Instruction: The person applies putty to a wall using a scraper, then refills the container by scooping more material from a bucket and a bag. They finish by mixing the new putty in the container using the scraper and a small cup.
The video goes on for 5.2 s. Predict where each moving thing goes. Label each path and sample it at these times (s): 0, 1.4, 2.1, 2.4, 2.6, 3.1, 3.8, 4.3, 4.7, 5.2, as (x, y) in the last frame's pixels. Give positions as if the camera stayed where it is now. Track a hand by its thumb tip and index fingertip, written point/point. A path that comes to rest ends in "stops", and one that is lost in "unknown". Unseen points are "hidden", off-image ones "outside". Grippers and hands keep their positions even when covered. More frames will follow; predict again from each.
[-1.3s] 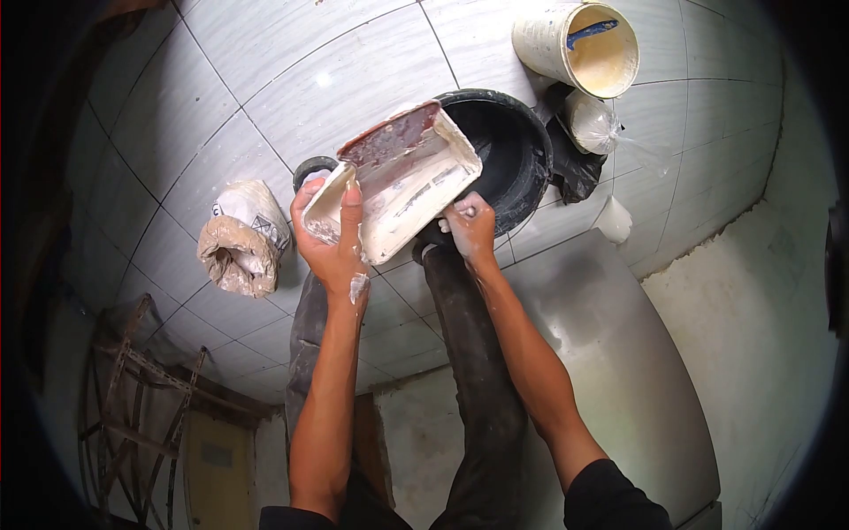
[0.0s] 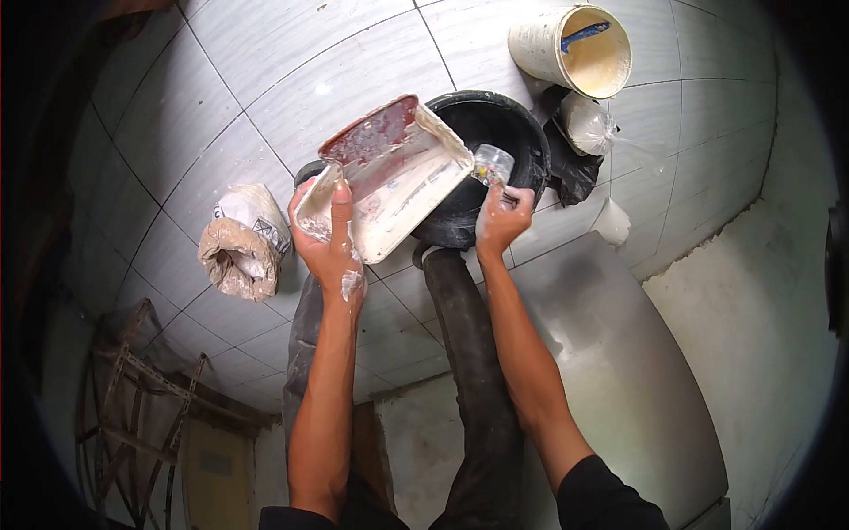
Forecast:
white rectangular putty container: (387, 188) (379, 187) (338, 219) (296, 297) (286, 357) (217, 387) (171, 358) (202, 343) (197, 347) (192, 346)
red flat putty scraper: (371, 138) (381, 136) (332, 150) (293, 234) (234, 375) (160, 406) (152, 357) (182, 349) (175, 359) (168, 361)
small clear plastic cup: (492, 164) (409, 209) (466, 184) (457, 184) (451, 184) (434, 185) stops
left hand: (343, 190)/(320, 181) (344, 185)/(322, 176) (280, 211)/(259, 195) (237, 282)/(230, 257) (208, 350)/(227, 313) (190, 380)/(178, 355) (160, 378)/(161, 365) (185, 371)/(191, 360) (180, 377)/(186, 363) (174, 381)/(182, 363)
right hand: (500, 185)/(505, 193) (442, 229)/(458, 227) (471, 196)/(479, 198) (350, 242)/(373, 170) (260, 365)/(216, 338) (164, 396)/(147, 400) (247, 264)/(241, 247) (257, 251)/(252, 244) (265, 239)/(267, 237) (262, 252)/(267, 250)

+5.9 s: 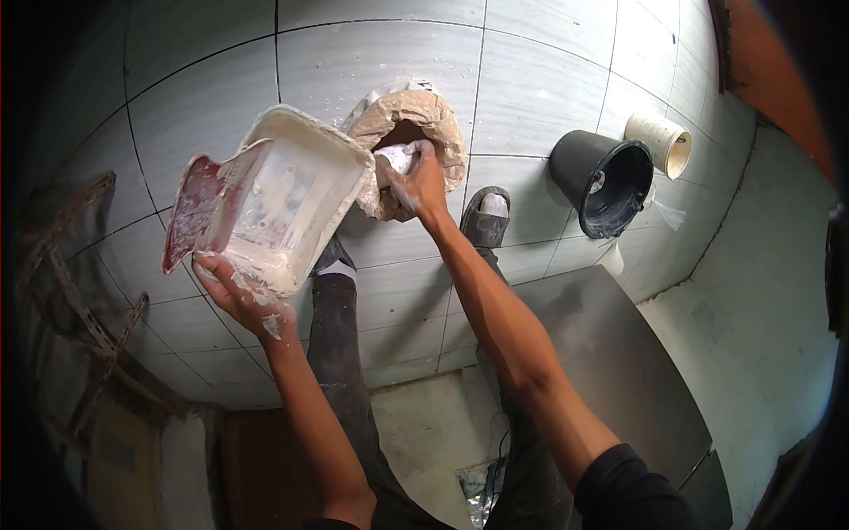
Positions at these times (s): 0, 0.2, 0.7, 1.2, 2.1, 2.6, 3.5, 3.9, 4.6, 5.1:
white rectangular putty container: (292, 201) (290, 204) (296, 211) (290, 213) (291, 217) (292, 213) (301, 206) (431, 396) hidden hidden
red flat putty scraper: (195, 212) (201, 212) (222, 204) (234, 200) (244, 190) (244, 189) (232, 184) (389, 499) hidden hidden
white powder-coated scoop cup: (395, 160) (405, 173) (434, 167) (357, 226) (353, 185) (368, 232) hidden hidden hidden hidden
left hand: (207, 276)/(207, 244) (204, 262)/(213, 240) (213, 258)/(220, 233) (218, 254)/(222, 226) (227, 246)/(232, 225) (223, 243)/(233, 220) (215, 238)/(226, 215) (315, 385)/(314, 312) unknown
right hand: (387, 170)/(411, 151) (403, 187)/(425, 164) (431, 201)/(484, 163) (353, 278)/(382, 230) (338, 244)/(345, 198) (364, 273)/(405, 238) (397, 162)/(408, 145) (511, 478)/(433, 518) unknown

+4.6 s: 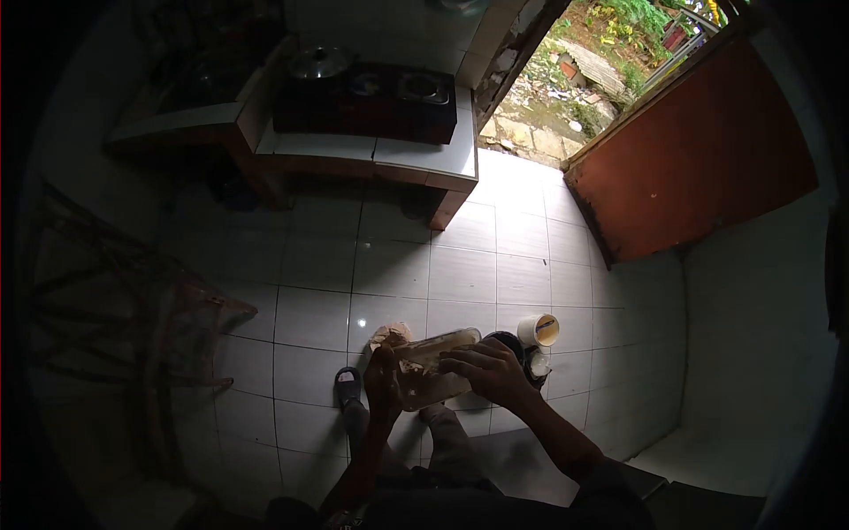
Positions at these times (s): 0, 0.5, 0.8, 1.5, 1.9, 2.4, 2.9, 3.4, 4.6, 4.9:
white rectangular putty container: (432, 368) (403, 398) (419, 400) (425, 400) (419, 406) (392, 413) (396, 409) (380, 383) (387, 404) (395, 411)
red flat putty scraper: (428, 356) (397, 389) (412, 404) (425, 418) (425, 428) (475, 428) (409, 440) (407, 450) (447, 426) (423, 434)
left hand: (383, 349)/(398, 348) (353, 356)/(373, 362) (366, 354)/(384, 358) (361, 358)/(380, 366) (351, 366)/(373, 365) (326, 385)/(351, 381) (322, 380)/(346, 385) (303, 358)/(325, 367) (324, 384)/(351, 379) (346, 385)/(366, 385)
right hand: (458, 372)/(443, 362) (429, 408)/(416, 393) (443, 420)/(435, 405) (465, 432)/(454, 416) (464, 437)/(461, 420) (507, 429)/(515, 400) (456, 448)/(449, 434) (439, 479)/(421, 477) (463, 416)/(464, 386) (443, 428)/(442, 399)

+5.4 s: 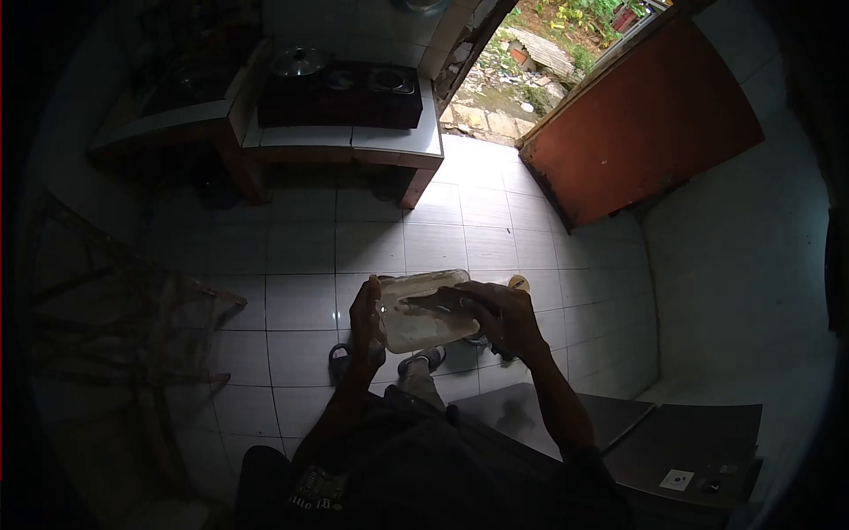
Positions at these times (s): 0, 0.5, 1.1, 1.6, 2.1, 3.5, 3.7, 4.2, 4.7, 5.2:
white rectangular putty container: (424, 310) (418, 312) (421, 322) (419, 324) (419, 324) (428, 341) (437, 342) (444, 354) (456, 359) (445, 347)
red flat putty scraper: (436, 302) (418, 327) (421, 330) (435, 345) (438, 345) (427, 370) (443, 359) (446, 382) (454, 358) (437, 381)
left hand: (368, 286)/(388, 286) (363, 324)/(379, 286) (363, 316)/(375, 282) (364, 327)/(368, 282) (359, 318)/(372, 285) (369, 322)/(393, 302) (380, 313)/(400, 303) (385, 336)/(409, 314) (408, 317)/(425, 319) (390, 305)/(409, 311)
right hand: (465, 309)/(459, 284) (449, 336)/(435, 317) (447, 335)/(434, 317) (465, 338)/(456, 323) (469, 338)/(459, 321) (456, 371)/(441, 353) (479, 365)/(468, 346) (475, 387)/(460, 371) (477, 372)/(477, 354) (474, 381)/(459, 372)

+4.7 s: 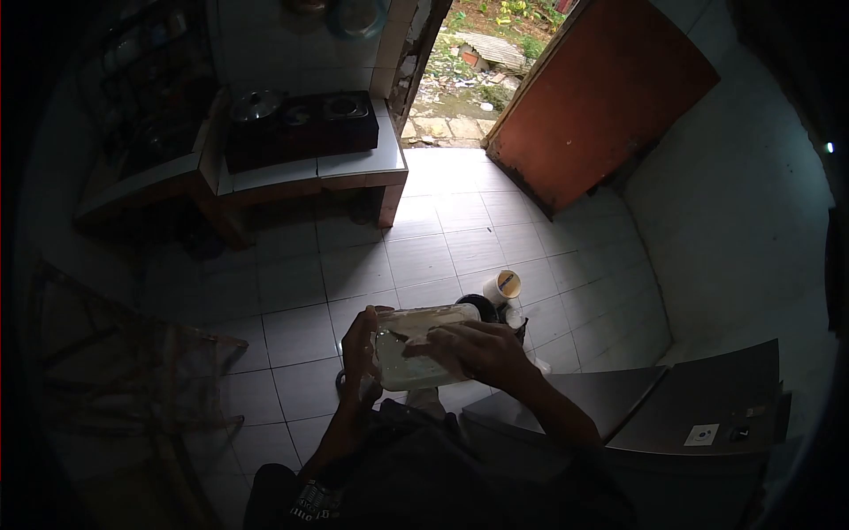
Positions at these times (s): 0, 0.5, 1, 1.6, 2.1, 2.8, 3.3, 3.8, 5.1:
white rectangular putty container: (424, 347) (416, 340) (404, 337) (398, 330) (397, 329) (387, 327) (387, 337) stops
red flat putty scraper: (417, 343) (409, 371) (390, 371) (401, 353) (390, 349) (375, 348) (379, 363) (381, 366) (387, 348)
left hand: (369, 313)/(390, 315) (355, 307)/(377, 312) (345, 307)/(364, 308) (338, 301)/(356, 305) (338, 295)/(356, 305) (327, 307)/(344, 308) (324, 309)/(343, 312) stops
right hand: (443, 355)/(437, 336) (446, 366)/(427, 358) (428, 367)/(407, 362) (435, 353)/(416, 339) (421, 356)/(409, 334) (410, 350)/(388, 336) (417, 360)/(394, 345) (413, 366)/(393, 349) (424, 351)/(402, 339)

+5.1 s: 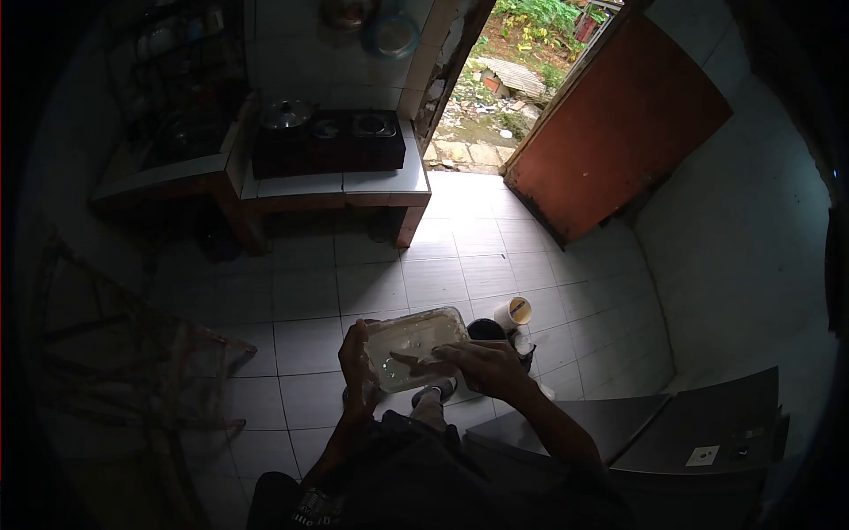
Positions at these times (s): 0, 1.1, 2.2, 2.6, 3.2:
white rectangular putty container: (417, 350) (415, 344) (412, 363) (359, 341) (352, 369)
red flat putty scraper: (422, 363) (417, 360) (398, 315) (331, 302) (321, 362)
left hand: (360, 326)/(376, 326) (358, 317)/(370, 323) (356, 328)/(375, 329) (303, 326)/(320, 321) (324, 370)/(316, 369)
right hand: (456, 367)/(438, 355) (449, 363)/(431, 347) (417, 316)/(409, 295) (436, 292)/(430, 284) (388, 358)/(386, 352)

